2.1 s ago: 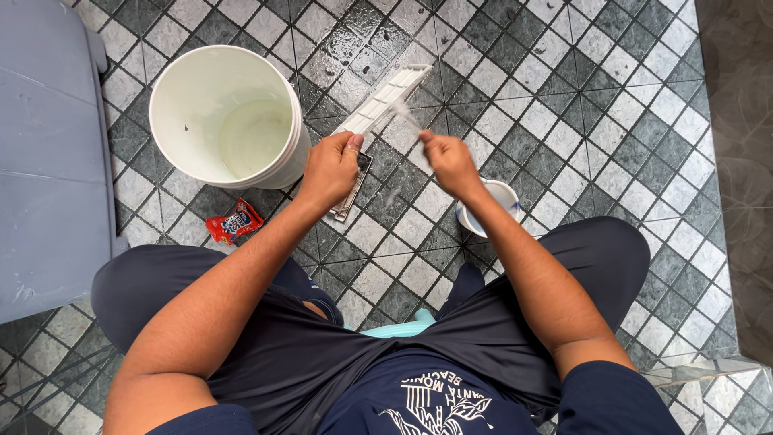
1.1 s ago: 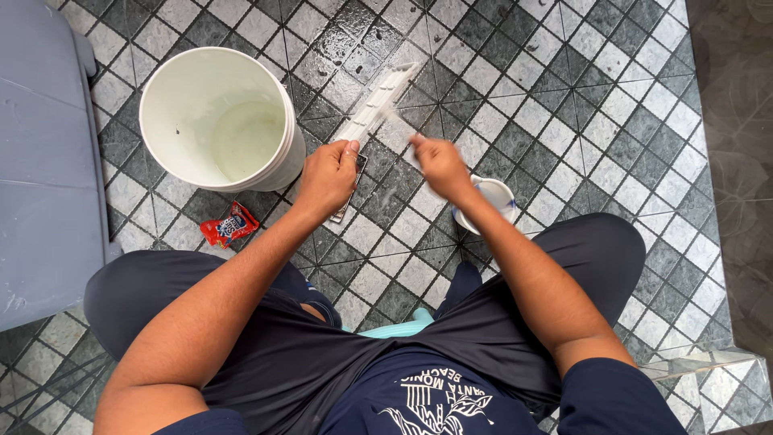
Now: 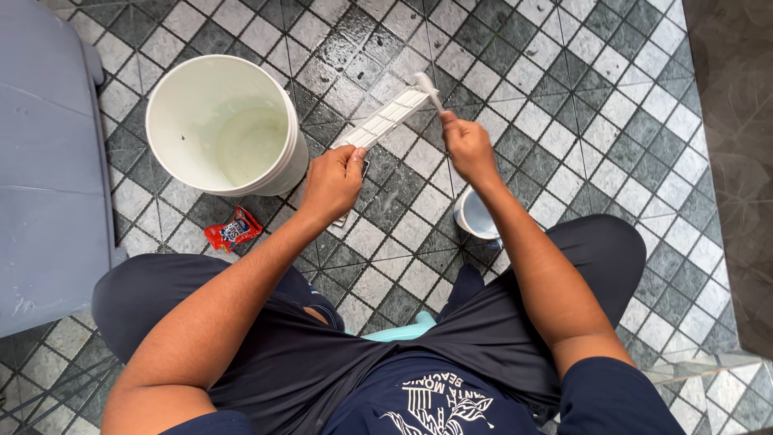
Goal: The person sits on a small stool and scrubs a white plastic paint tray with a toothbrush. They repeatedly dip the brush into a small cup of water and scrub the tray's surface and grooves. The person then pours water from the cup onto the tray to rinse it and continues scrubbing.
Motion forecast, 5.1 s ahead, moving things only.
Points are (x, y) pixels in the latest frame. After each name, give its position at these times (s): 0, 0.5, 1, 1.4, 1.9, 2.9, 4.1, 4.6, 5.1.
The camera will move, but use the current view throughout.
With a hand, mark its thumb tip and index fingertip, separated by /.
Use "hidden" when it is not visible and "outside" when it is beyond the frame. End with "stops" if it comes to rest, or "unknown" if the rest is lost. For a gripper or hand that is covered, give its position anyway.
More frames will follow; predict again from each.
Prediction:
white plastic gridded tray: (385, 118) (383, 112) (380, 110) (374, 105) (378, 103) (390, 113) (403, 114) (400, 113) (396, 118)
white and orange toothbrush: (436, 101) (443, 104) (451, 97) (447, 106) (449, 105) (421, 129) (407, 137) (415, 127) (432, 111)
left hand: (363, 147)/(356, 165) (359, 143)/(358, 158) (357, 142)/(354, 158) (358, 139)/(353, 151) (356, 137)/(351, 154) (363, 144)/(359, 161) (363, 143)/(378, 156) (366, 144)/(380, 161) (366, 146)/(379, 163)
right hand: (445, 117)/(446, 148) (452, 118)/(457, 154) (459, 109)/(463, 146) (455, 119)/(460, 156) (457, 120)/(461, 154) (433, 136)/(442, 164) (432, 138)/(432, 161) (428, 136)/(433, 162) (440, 125)/(440, 153)

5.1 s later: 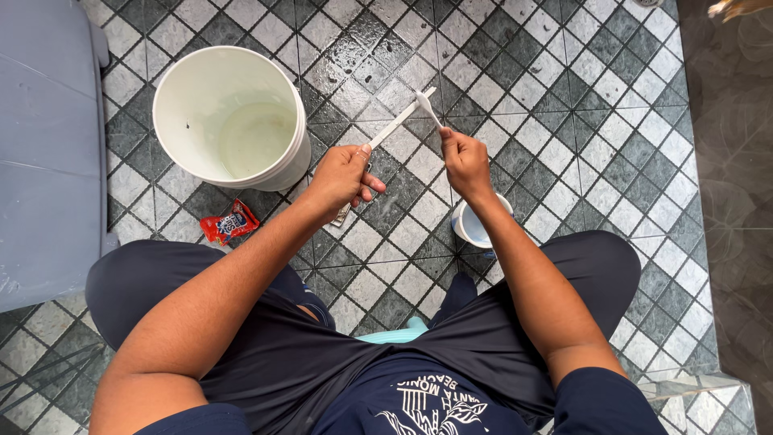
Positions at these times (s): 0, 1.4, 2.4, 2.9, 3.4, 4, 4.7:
white plastic gridded tray: (399, 121) (402, 115) (381, 96) (386, 99) (408, 115) (412, 100) (407, 85)
white and orange toothbrush: (434, 116) (409, 140) (448, 111) (436, 123) (492, 80) (497, 67) (502, 66)
left hand: (367, 146)/(379, 165) (367, 137)/(369, 166) (372, 144)/(358, 158) (377, 145)/(360, 156) (385, 154)/(368, 162) (374, 140)/(356, 139) (354, 102)/(354, 106)
right hand: (441, 130)/(440, 159) (420, 151)/(424, 176) (454, 127)/(455, 162) (447, 134)/(453, 169) (474, 104)/(458, 113) (469, 102)/(466, 103) (479, 94)/(471, 90)

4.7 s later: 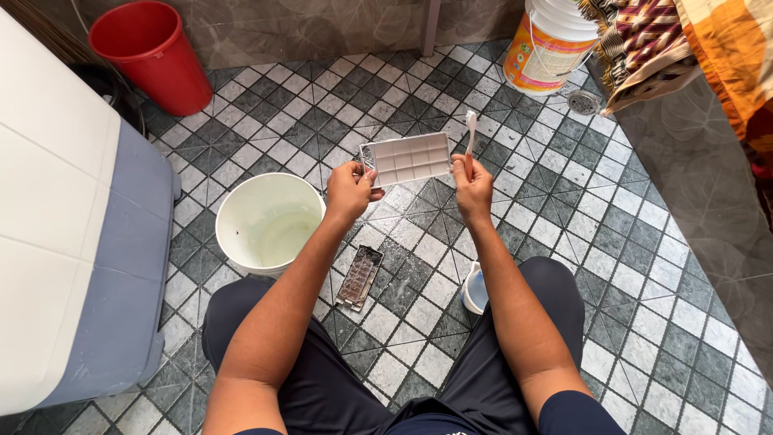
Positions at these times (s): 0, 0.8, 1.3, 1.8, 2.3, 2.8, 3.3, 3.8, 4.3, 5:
white plastic gridded tray: (407, 160) (398, 136) (397, 139) (398, 137) (398, 138) (399, 135) (396, 132) (399, 133) (407, 146) (409, 152)
white and orange toothbrush: (470, 141) (413, 169) (425, 161) (420, 166) (427, 154) (401, 180) (415, 164) (424, 156) (407, 173) (408, 166)
left hand: (372, 172)/(372, 176) (375, 165)/(374, 172) (375, 166)/(373, 172) (377, 165)/(374, 173) (378, 166)/(375, 174) (378, 165)/(377, 171) (376, 164)/(375, 170) (376, 164)/(375, 169) (385, 173)/(381, 180) (389, 177)/(386, 180)
right hand: (458, 160)/(452, 160) (425, 178)/(426, 196) (439, 170)/(440, 188) (438, 171)/(443, 190) (441, 167)/(439, 182) (425, 182)/(425, 196) (433, 172)/(428, 186) (432, 168)/(429, 185) (425, 177)/(425, 193) (424, 171)/(424, 187)

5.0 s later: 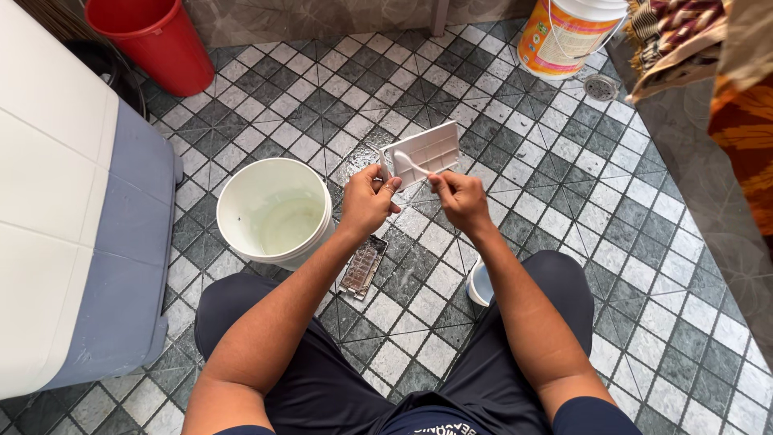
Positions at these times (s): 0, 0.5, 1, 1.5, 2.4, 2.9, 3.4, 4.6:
white plastic gridded tray: (420, 153) (420, 156) (415, 158) (411, 154) (402, 130) (398, 131) (400, 133) (401, 144)
white and orange toothbrush: (418, 168) (425, 159) (413, 175) (412, 178) (407, 180) (431, 161) (421, 157) (415, 170)
left hand: (398, 180)/(395, 183) (398, 178)/(394, 182) (396, 179)/(394, 180) (394, 179)/(393, 176) (381, 159)/(381, 165) (382, 161)/(379, 169) (377, 164)/(373, 166) (374, 168)/(369, 170)

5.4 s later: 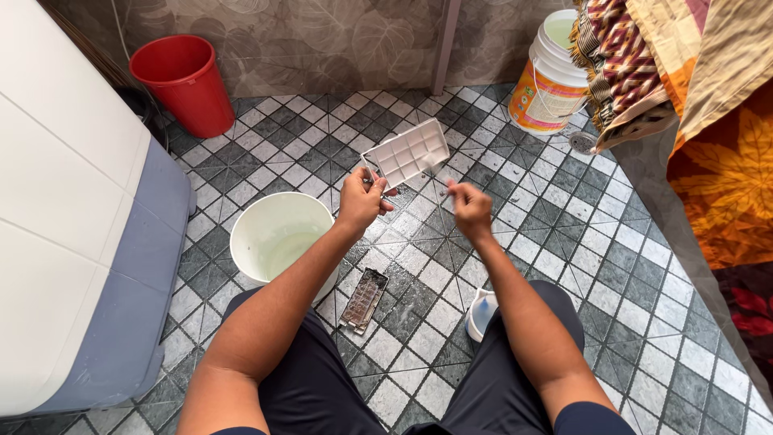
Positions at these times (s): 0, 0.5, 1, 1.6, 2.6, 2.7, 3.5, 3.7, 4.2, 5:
white plastic gridded tray: (406, 155) (409, 157) (412, 157) (412, 159) (412, 162) (413, 163) (419, 171) stops
white and orange toothbrush: (440, 176) (446, 170) (425, 182) (434, 172) (444, 166) (433, 176) (428, 177) (438, 168) (426, 179) (429, 175)
left hand: (383, 178)/(380, 181) (388, 181)/(384, 184) (390, 183)/(385, 185) (389, 185)/(385, 187) (390, 184)/(386, 187) (391, 186)/(387, 186) (395, 190)/(390, 191) stops
right hand: (454, 186)/(448, 191) (455, 181)/(452, 189) (437, 193)/(433, 198) (446, 186)/(439, 191) (452, 182)/(446, 191) (446, 189)/(440, 196) stops

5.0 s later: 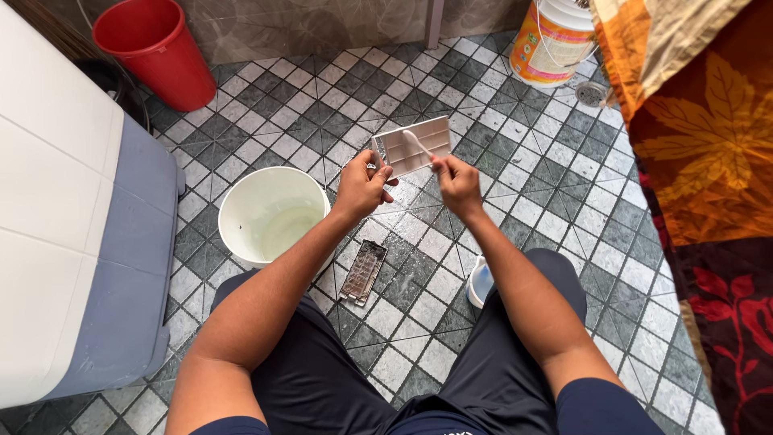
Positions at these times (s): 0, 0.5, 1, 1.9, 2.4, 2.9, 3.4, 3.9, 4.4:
white plastic gridded tray: (413, 146) (410, 141) (410, 140) (403, 139) (401, 137) (400, 137) (399, 135) stops
white and orange toothbrush: (424, 149) (448, 136) (457, 135) (448, 138) (439, 149) (449, 143) (448, 151) (437, 158) (448, 152)
left hand: (389, 167)/(386, 169) (384, 165)/(380, 167) (380, 163)/(378, 165) (377, 163)/(373, 165) (376, 163)/(373, 164) (377, 162)/(373, 164) (377, 160)/(373, 163) (376, 161)/(373, 163) (371, 157)/(369, 157)
right hand: (438, 159)/(432, 167) (452, 151)/(445, 164) (464, 146)/(459, 160) (454, 155)/(451, 173) (453, 161)/(453, 180) (459, 157)/(454, 174) (455, 164)/(456, 184) (452, 172)/(450, 189) (455, 166)/(453, 182)

